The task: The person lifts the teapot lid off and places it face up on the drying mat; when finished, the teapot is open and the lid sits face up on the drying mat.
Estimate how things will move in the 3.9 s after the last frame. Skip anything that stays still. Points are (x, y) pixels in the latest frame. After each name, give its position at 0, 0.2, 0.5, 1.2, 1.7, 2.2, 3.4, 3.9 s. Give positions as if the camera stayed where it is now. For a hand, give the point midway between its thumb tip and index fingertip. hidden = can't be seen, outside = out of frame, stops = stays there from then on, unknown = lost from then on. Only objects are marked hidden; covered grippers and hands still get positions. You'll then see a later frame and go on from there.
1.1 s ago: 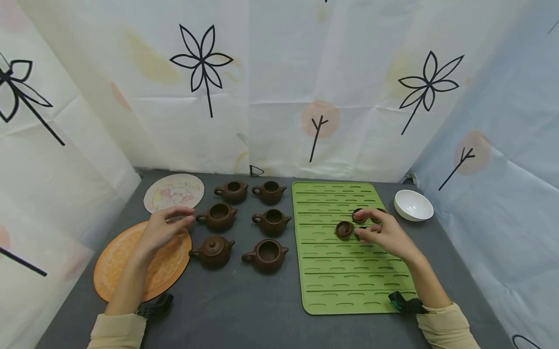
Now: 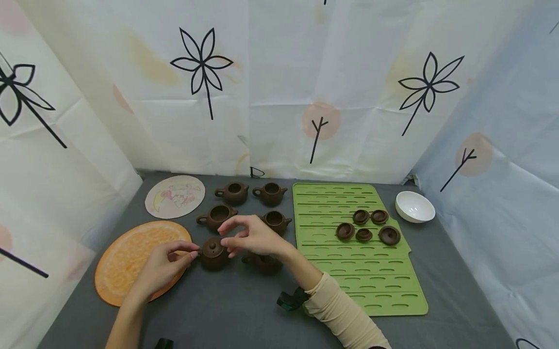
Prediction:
brown clay teapot lid: (213, 248) (213, 248) (213, 249) (214, 245) (252, 222) (301, 199) (342, 205) (341, 211)
right hand: (219, 240) (209, 247) (208, 250) (211, 245) (252, 222) (302, 199) (339, 204) (337, 210)

